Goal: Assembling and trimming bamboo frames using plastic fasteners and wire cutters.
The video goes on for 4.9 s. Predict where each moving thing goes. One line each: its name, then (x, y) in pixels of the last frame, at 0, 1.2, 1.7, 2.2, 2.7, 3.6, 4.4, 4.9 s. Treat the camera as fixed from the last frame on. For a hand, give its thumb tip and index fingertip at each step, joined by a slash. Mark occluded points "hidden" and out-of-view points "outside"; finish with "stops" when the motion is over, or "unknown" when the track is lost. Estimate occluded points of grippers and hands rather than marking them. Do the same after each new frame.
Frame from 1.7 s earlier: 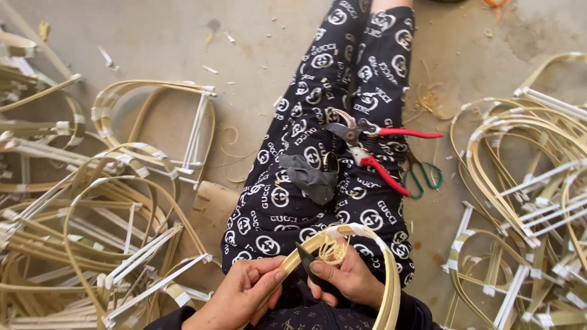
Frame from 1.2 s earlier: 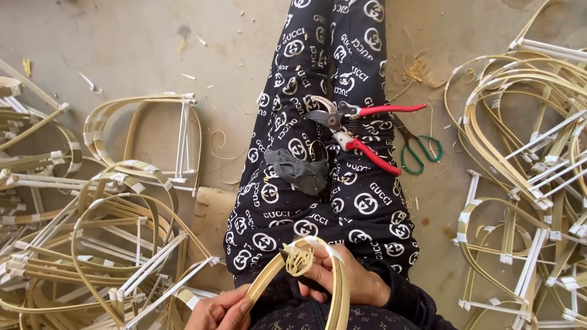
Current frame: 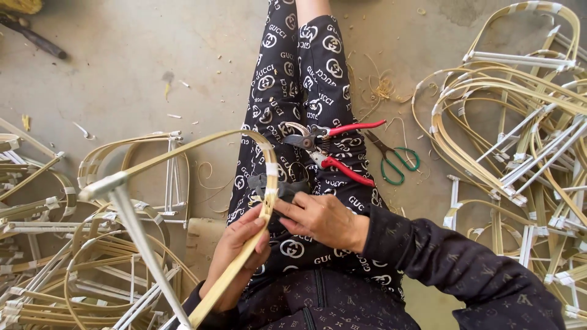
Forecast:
D-shaped bamboo frame with white crossbars: (197, 220) (275, 257) (290, 259) (292, 258) (280, 257) (282, 252) (270, 227) hidden
knife with wooden handle: hidden (343, 288) (348, 292) (349, 291) (349, 283) (347, 277) (340, 260) (340, 260)
tangled bamboo shaving: (269, 204) (264, 120) stops
left hand: (262, 222)/(276, 208) (266, 241)/(277, 228) (268, 244)/(278, 233) (266, 243)/(276, 229) (267, 244)/(279, 233) (268, 243)/(280, 233) (273, 244)/(287, 232) (157, 158)/(155, 130)
right hand: (284, 224)/(272, 200) (281, 240)/(272, 220) (282, 246)/(270, 228) (285, 242)/(275, 227) (290, 236)/(280, 229) (290, 244)/(283, 241) (311, 196)/(309, 177) (558, 194)/(544, 184)

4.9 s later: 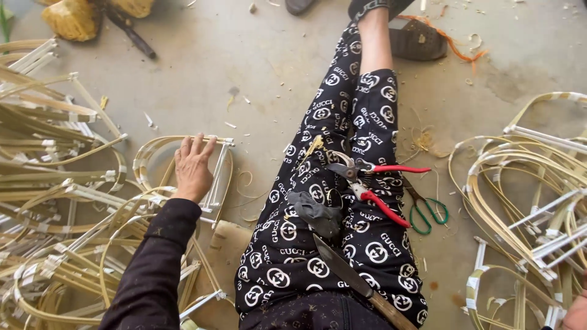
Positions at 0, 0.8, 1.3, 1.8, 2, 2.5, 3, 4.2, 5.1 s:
D-shaped bamboo frame with white crossbars: (181, 174) (174, 169) (133, 196) (166, 217) (254, 257) (329, 280) (325, 278) (323, 277) (325, 285)
bamboo frame with splayed arches: hidden hidden (196, 182) (265, 199) stops
red-handled pruning shears: (363, 181) (363, 181) (362, 182) (431, 200) (413, 213) (369, 239) (381, 260) (398, 255) (365, 250)
left hand: (204, 162)/(209, 137) (199, 146)/(202, 141) (116, 126)/(124, 126) (227, 161)/(235, 151) (285, 214)/(299, 196) (321, 235)/(331, 231) (330, 237)/(344, 237) (330, 232)/(342, 231) (329, 239)/(343, 233)
right hand: outside/(575, 264) (364, 217)/(364, 192) (362, 206)/(382, 161) (413, 229)/(411, 190) (392, 232)/(385, 208) (389, 236)/(389, 211) (364, 268)/(358, 254) (371, 258)/(367, 246) (355, 259)/(368, 209)

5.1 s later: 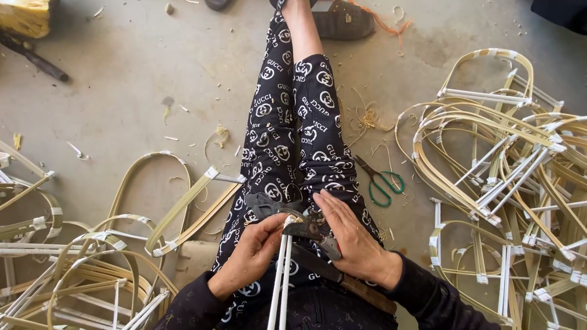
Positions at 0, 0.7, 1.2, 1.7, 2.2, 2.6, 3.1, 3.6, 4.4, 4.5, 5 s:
D-shaped bamboo frame with white crossbars: (280, 278) (236, 251) (271, 265) (286, 274) (280, 280) (304, 297) (314, 310) (302, 304) (246, 290) (254, 289) (271, 291)
red-handled pruning shears: (319, 234) (339, 183) (312, 195) (333, 192) (308, 198) (309, 197) (309, 197) (309, 197) (320, 193) (332, 207) (322, 246)
left hand: (286, 231)/(299, 221) (191, 190)/(194, 167) (275, 218)/(276, 192) (286, 224)/(300, 213) (286, 239)/(298, 228) (299, 262)/(308, 257) (312, 278)/(317, 276) (305, 267)/(312, 263) (266, 242)/(276, 221) (270, 242)/(281, 223) (279, 247)/(290, 230)
right hand: (315, 244)/(316, 193) (320, 205)/(322, 195) (285, 221)/(280, 202) (320, 215)/(328, 182) (301, 217)/(309, 173) (321, 267)/(313, 244) (324, 278)/(335, 277) (318, 261)/(321, 261) (334, 218)/(326, 184) (334, 227)/(331, 202) (326, 266)/(312, 216)

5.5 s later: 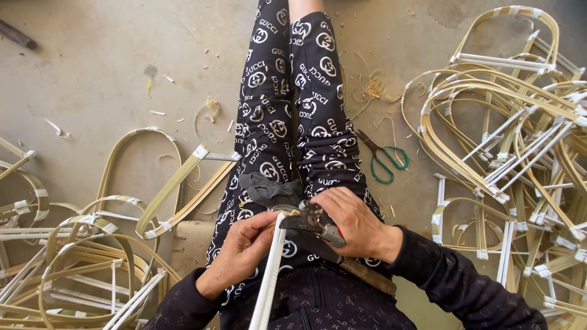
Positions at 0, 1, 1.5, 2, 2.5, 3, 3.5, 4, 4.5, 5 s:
D-shaped bamboo frame with white crossbars: (269, 273) (254, 250) (257, 253) (254, 260) (253, 245) (253, 196) (260, 199) (257, 184) (243, 190) (237, 229)
red-handled pruning shears: (321, 223) (309, 154) stops
left hand: (278, 230)/(291, 218) (264, 196)/(276, 175) (270, 205)/(282, 181) (269, 214)/(283, 195) (229, 185)/(245, 172) (221, 192)/(223, 143) (236, 200)/(238, 159) (204, 195)/(198, 149) (163, 186)/(151, 153) (178, 171)/(171, 140)
right hand: (312, 233)/(312, 200) (272, 187)/(280, 164) (275, 192)/(289, 176) (273, 203)/(283, 180) (277, 181)/(284, 136) (327, 153)/(326, 118) (279, 189)/(278, 149) (327, 166)/(319, 132) (316, 208)/(319, 182) (298, 290)/(302, 272)

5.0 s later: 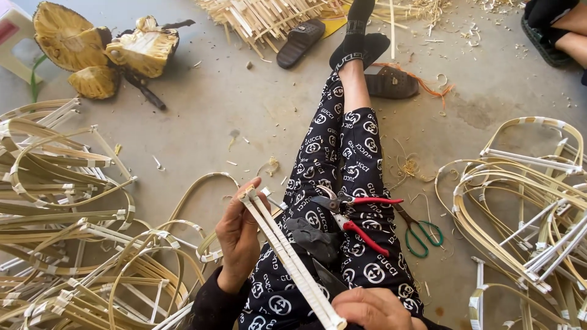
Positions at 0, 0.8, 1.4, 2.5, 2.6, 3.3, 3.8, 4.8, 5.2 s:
D-shaped bamboo frame with white crossbars: (289, 261) (355, 227) (301, 138) (279, 153) (334, 175) (412, 189) (406, 185) (410, 180) (392, 181)
knife with wooden handle: (330, 280) (330, 280) (330, 280) (365, 310) (390, 294) (413, 235) (415, 230) (403, 230) (405, 229)
left hand: (254, 206)/(254, 182) (305, 201)/(307, 170) (294, 195)/(299, 182) (299, 211)/(297, 208) (314, 215)/(312, 213) (381, 211)/(385, 204) (379, 209)/(380, 204) (378, 210)/(379, 203) (367, 207)/(369, 203)
right hand: outside/(339, 315) (422, 179)/(409, 189) (391, 206)/(378, 211) (358, 318)/(359, 301) (382, 297)/(381, 280) (407, 246)/(415, 218) (404, 239)/(414, 212) (399, 238)/(403, 214) (399, 243)/(402, 216)

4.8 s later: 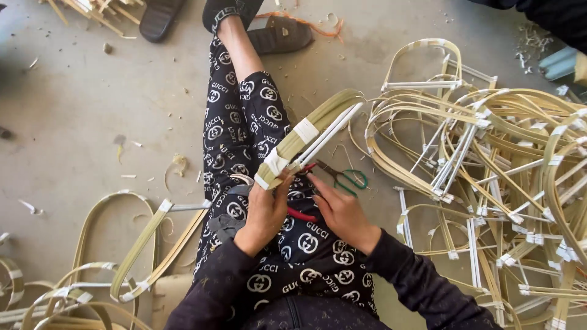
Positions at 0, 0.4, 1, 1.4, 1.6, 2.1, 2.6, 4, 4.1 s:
D-shaped bamboo frame with white crossbars: (309, 138) (292, 145) (202, 145) (259, 176) (260, 174) (206, 148) (210, 176) (185, 189) (192, 181)
red-handled pruning shears: (284, 202) (284, 202) (284, 202) (284, 202) (279, 201) (270, 201) (308, 193) (287, 192) (287, 197)
knife with wooden handle: (316, 191) (316, 190) (296, 254) stops
left hand: (288, 179)/(286, 172) (276, 180)/(276, 175) (203, 210)/(213, 204) (237, 230)/(255, 242) (235, 202)/(215, 169) (216, 192)/(221, 175) (215, 223)/(225, 208) (186, 224)/(159, 207) (169, 220)/(144, 204)
right hand: (317, 198)/(313, 174) (317, 204)/(312, 177) (295, 224)/(291, 185) (271, 207)/(258, 197) (267, 211)/(251, 199) (276, 216)/(268, 170) (297, 202)/(291, 172) (286, 218)/(284, 166) (287, 226)/(279, 169)

